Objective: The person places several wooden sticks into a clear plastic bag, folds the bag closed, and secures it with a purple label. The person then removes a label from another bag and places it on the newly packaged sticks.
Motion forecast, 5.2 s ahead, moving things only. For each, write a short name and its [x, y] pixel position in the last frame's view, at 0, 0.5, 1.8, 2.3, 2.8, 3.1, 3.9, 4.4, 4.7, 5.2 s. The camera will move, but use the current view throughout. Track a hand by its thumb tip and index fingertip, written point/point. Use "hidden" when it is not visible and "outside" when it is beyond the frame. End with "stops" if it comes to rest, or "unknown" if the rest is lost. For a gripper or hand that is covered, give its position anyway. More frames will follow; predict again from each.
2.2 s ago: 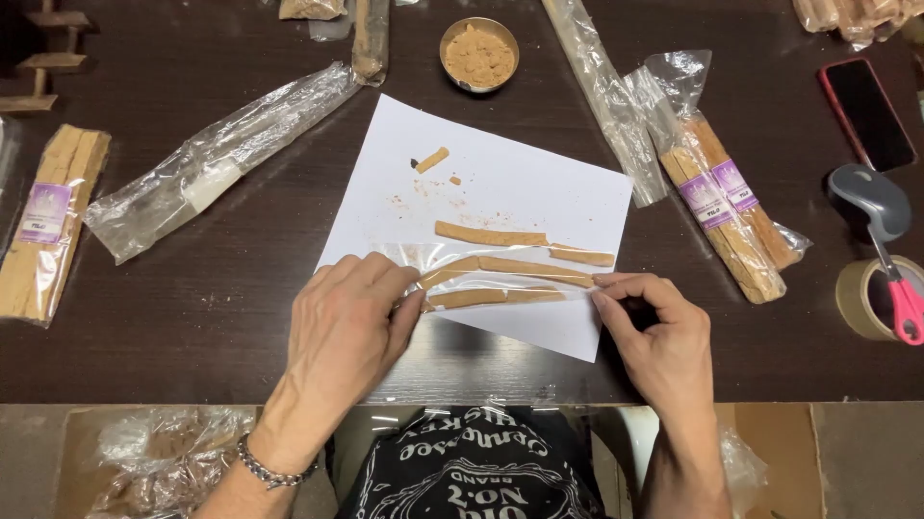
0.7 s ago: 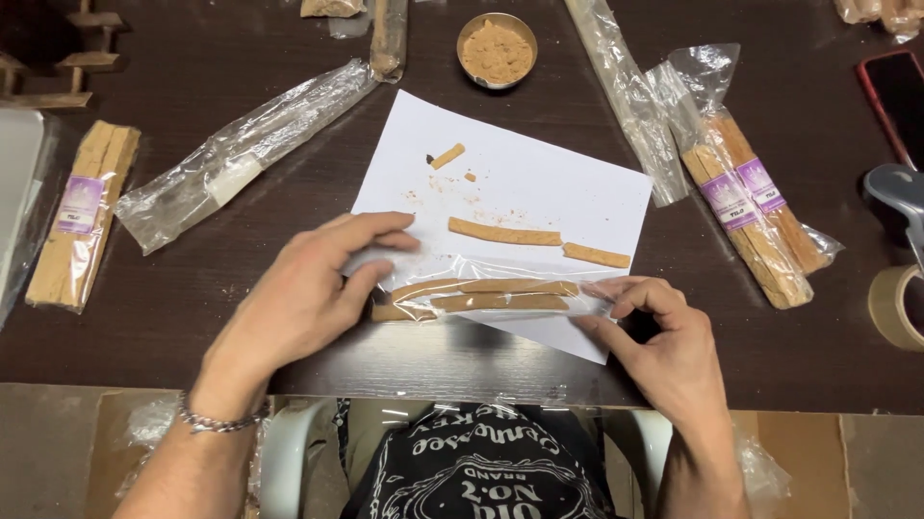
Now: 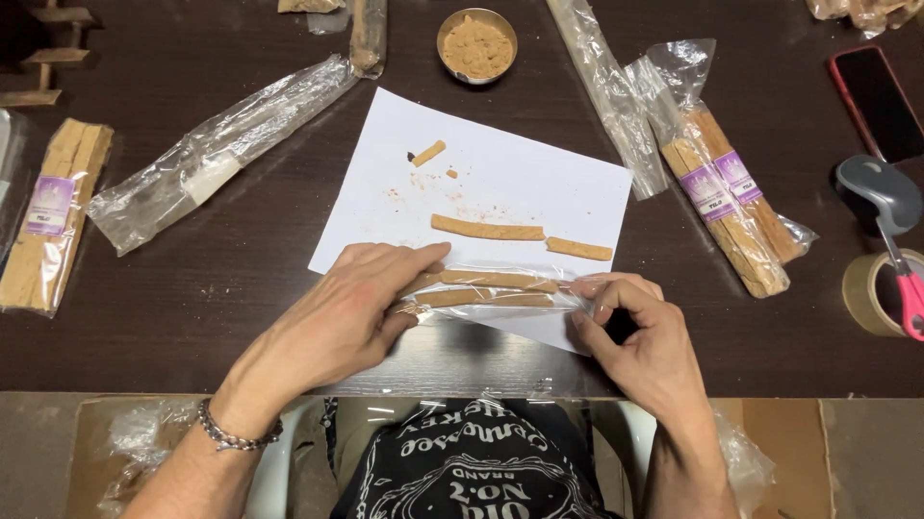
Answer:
clear plastic bag of wooden sticks: [476, 291] [477, 304] [484, 309] [487, 311] [481, 309] [481, 309] [478, 308] stops
short wooden stick: [579, 249] [579, 249] [688, 307] [636, 356] [611, 323] [598, 323] [575, 315] [561, 308] [539, 300] [522, 294]
left hand: [414, 319]/[446, 252] [414, 326]/[448, 272] [487, 338]/[504, 301] [558, 341]/[565, 319] [537, 342]/[541, 287] [533, 326]/[542, 288] [535, 325]/[538, 287] [538, 329]/[540, 283] [529, 332]/[536, 281] [524, 332]/[539, 284]
right hand: [575, 319]/[597, 332] [581, 339]/[609, 351] [697, 317]/[711, 277] [643, 368]/[643, 352] [621, 338]/[630, 322] [612, 335]/[620, 325] [604, 326]/[602, 332] [606, 339]/[613, 302] [599, 348]/[612, 281] [541, 371]/[580, 274]

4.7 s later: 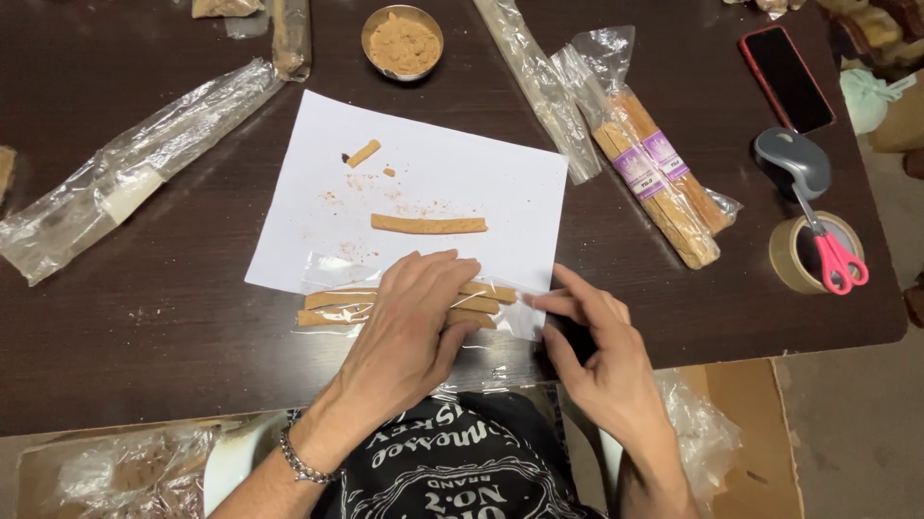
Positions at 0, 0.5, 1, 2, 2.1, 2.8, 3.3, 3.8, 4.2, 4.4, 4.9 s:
short wooden stick: [485, 290] [465, 286] [455, 286] [435, 288] [436, 288] [447, 285] hidden hidden hidden hidden hidden
long curved wooden stick: [429, 225] [429, 225] [429, 225] [585, 245] [606, 268] [618, 344] [607, 324] [593, 324] [586, 334] [579, 311] [530, 301]
left hand: [475, 322]/[477, 271] [470, 323]/[479, 273] [473, 327]/[474, 278] [407, 337]/[398, 279] [435, 346]/[425, 290] [549, 349]/[555, 324] [512, 350]/[496, 266] [501, 340]/[491, 267] stops
right hand: [546, 331]/[554, 265] [490, 360]/[519, 260] [535, 317]/[549, 249] [581, 286]/[640, 150] [598, 306]/[661, 187] [658, 372]/[669, 342] [642, 350]/[647, 333] [625, 348]/[633, 333] [621, 352]/[627, 338] [613, 338]/[622, 323] [568, 324]/[576, 309]

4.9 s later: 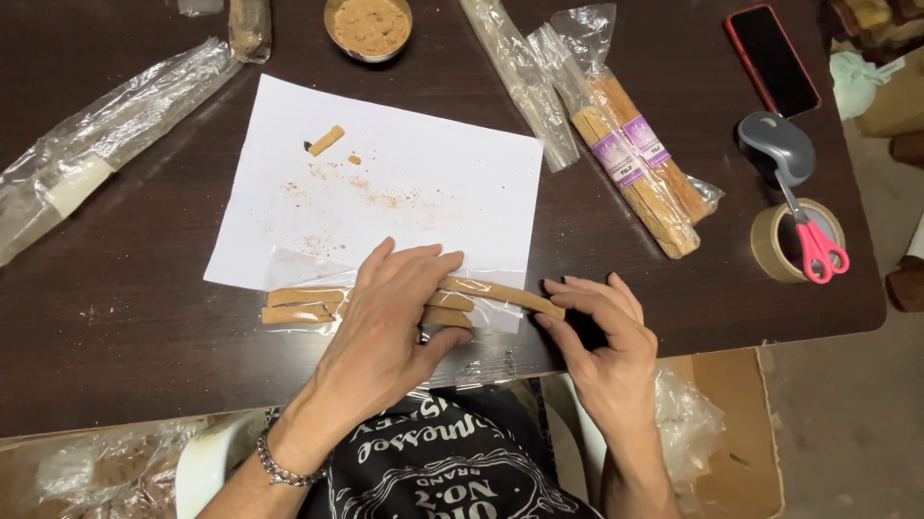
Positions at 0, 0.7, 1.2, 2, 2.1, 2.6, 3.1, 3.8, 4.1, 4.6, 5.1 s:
clear plastic bag of wooden sticks: [393, 297] [395, 296] [393, 299] [385, 299] [384, 299] [379, 298] [365, 291] [369, 289] [364, 292] [361, 302] [353, 304]
long curved wooden stick: [504, 293] [472, 284] [463, 279] [458, 281] [459, 280] [417, 272] [397, 259] [386, 261] [384, 263] [371, 278] [355, 283]
left hand: [468, 336]/[461, 261] [526, 384]/[524, 320] [519, 426]/[510, 342] [330, 286]/[326, 272] [332, 288]/[320, 275] [342, 329]/[302, 252] [340, 337]/[307, 257] [316, 274]/[340, 232] [311, 293]/[337, 245] [300, 287]/[340, 251] [281, 297]/[297, 250]
right hand: [542, 316]/[551, 300] [536, 306]/[545, 284] [530, 308]/[538, 284] [519, 302]/[528, 276] [517, 302]/[529, 273] [515, 281]/[511, 257] [470, 282]/[488, 232] [472, 269]/[473, 232] [478, 274]/[475, 229] [492, 286]/[462, 235] [503, 263]/[503, 232]

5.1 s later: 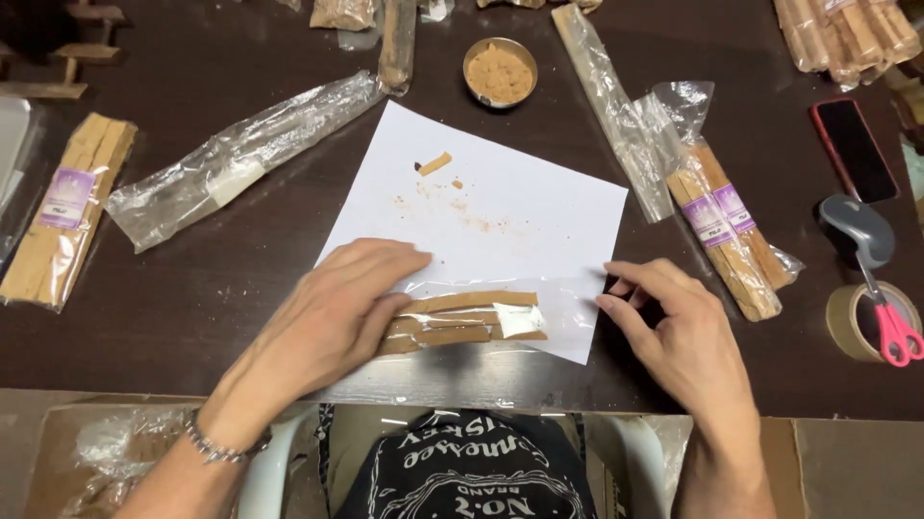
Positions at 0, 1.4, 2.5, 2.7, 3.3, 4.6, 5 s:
clear plastic bag of wooden sticks: [465, 319] [463, 324] [461, 336] [465, 334] [466, 321] [420, 333] [411, 336]
long curved wooden stick: [481, 300] [477, 302] [483, 318] [489, 317] [489, 303] hidden hidden
left hand: [410, 304]/[431, 263] [420, 342]/[428, 300] [386, 319]/[377, 330] [386, 325]/[383, 329] [381, 301]/[393, 282] [378, 341]/[383, 325] [378, 352]/[383, 337]
right hand: [602, 302]/[603, 272] [547, 313]/[523, 281] [515, 299]/[520, 304] [520, 295]/[524, 304] [532, 289]/[528, 281] [438, 352]/[428, 317] [435, 349]/[432, 329]

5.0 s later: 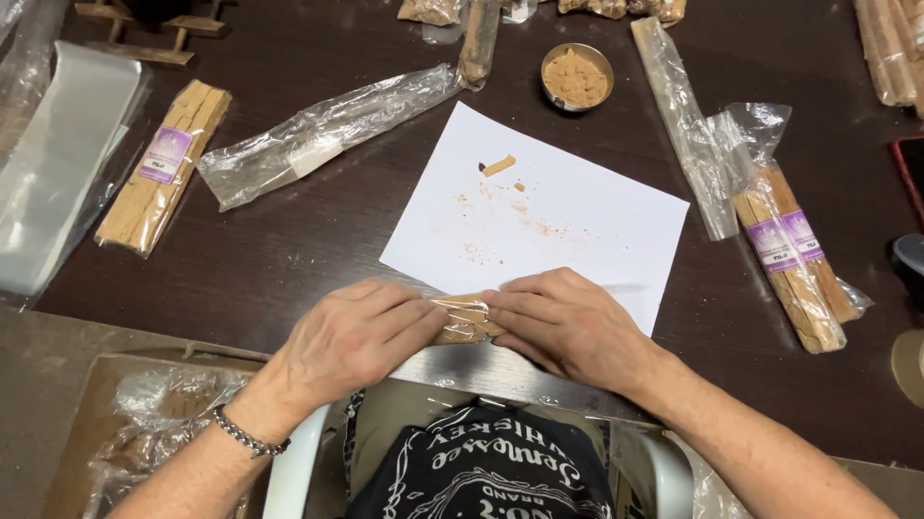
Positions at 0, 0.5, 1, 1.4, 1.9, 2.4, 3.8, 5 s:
clear plastic bag of wooden sticks: [469, 320] [465, 323] [482, 323] [486, 321] [475, 315] [498, 318] [501, 316] [494, 313]
left hand: [438, 330]/[443, 317] [430, 341]/[433, 330] [477, 352]/[480, 308] [473, 353]/[485, 320] [460, 339]/[479, 308] [266, 375]/[274, 383] [292, 385]/[299, 386] [448, 313]/[442, 330]
right hand: [490, 336]/[488, 317] [495, 339]/[498, 329] [500, 342]/[499, 336] [495, 338]/[495, 319] [500, 343]/[480, 332] stops

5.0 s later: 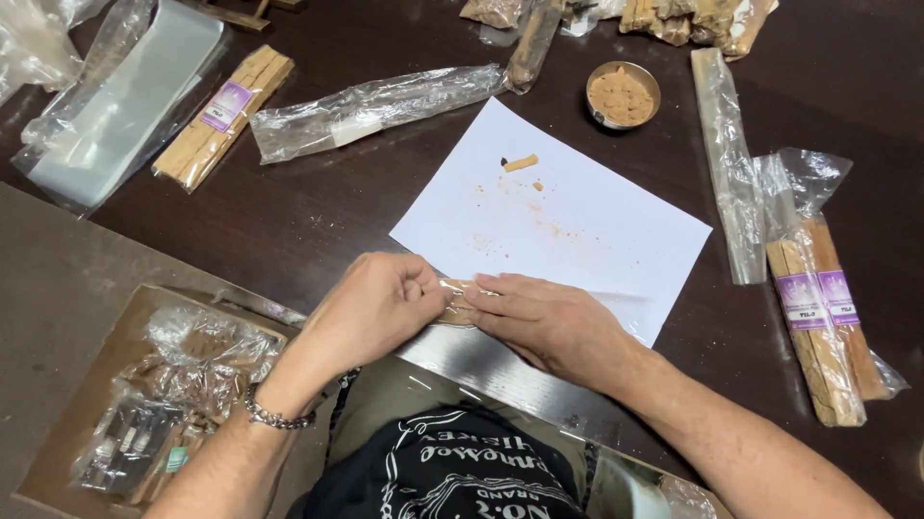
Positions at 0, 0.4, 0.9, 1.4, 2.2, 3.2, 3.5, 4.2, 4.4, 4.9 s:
clear plastic bag of wooden sticks: [484, 306] [480, 304] [477, 305] [482, 305] [484, 307] [478, 301] [509, 308] [509, 284] stops
white sheet of paper: [552, 241] [552, 241] [552, 241] [552, 241] [552, 241] [552, 241] [552, 241] [560, 228] [562, 228] [578, 237]
left hand: [437, 296]/[430, 311] [437, 297]/[428, 313] [440, 296]/[417, 314] [453, 341]/[465, 301] [453, 361]/[467, 290] [444, 349]/[443, 296] [462, 325]/[468, 291] [512, 301]/[530, 281] [558, 300]/[588, 284] [575, 328]/[580, 325]
right hand: [487, 331]/[472, 320] [490, 329]/[470, 319] [487, 330]/[470, 322] [488, 331]/[473, 321] [497, 322]/[467, 305] [519, 337]/[495, 317] [629, 330]/[621, 313] [608, 313]/[611, 296] [602, 318]/[602, 315] [605, 353]/[609, 352]

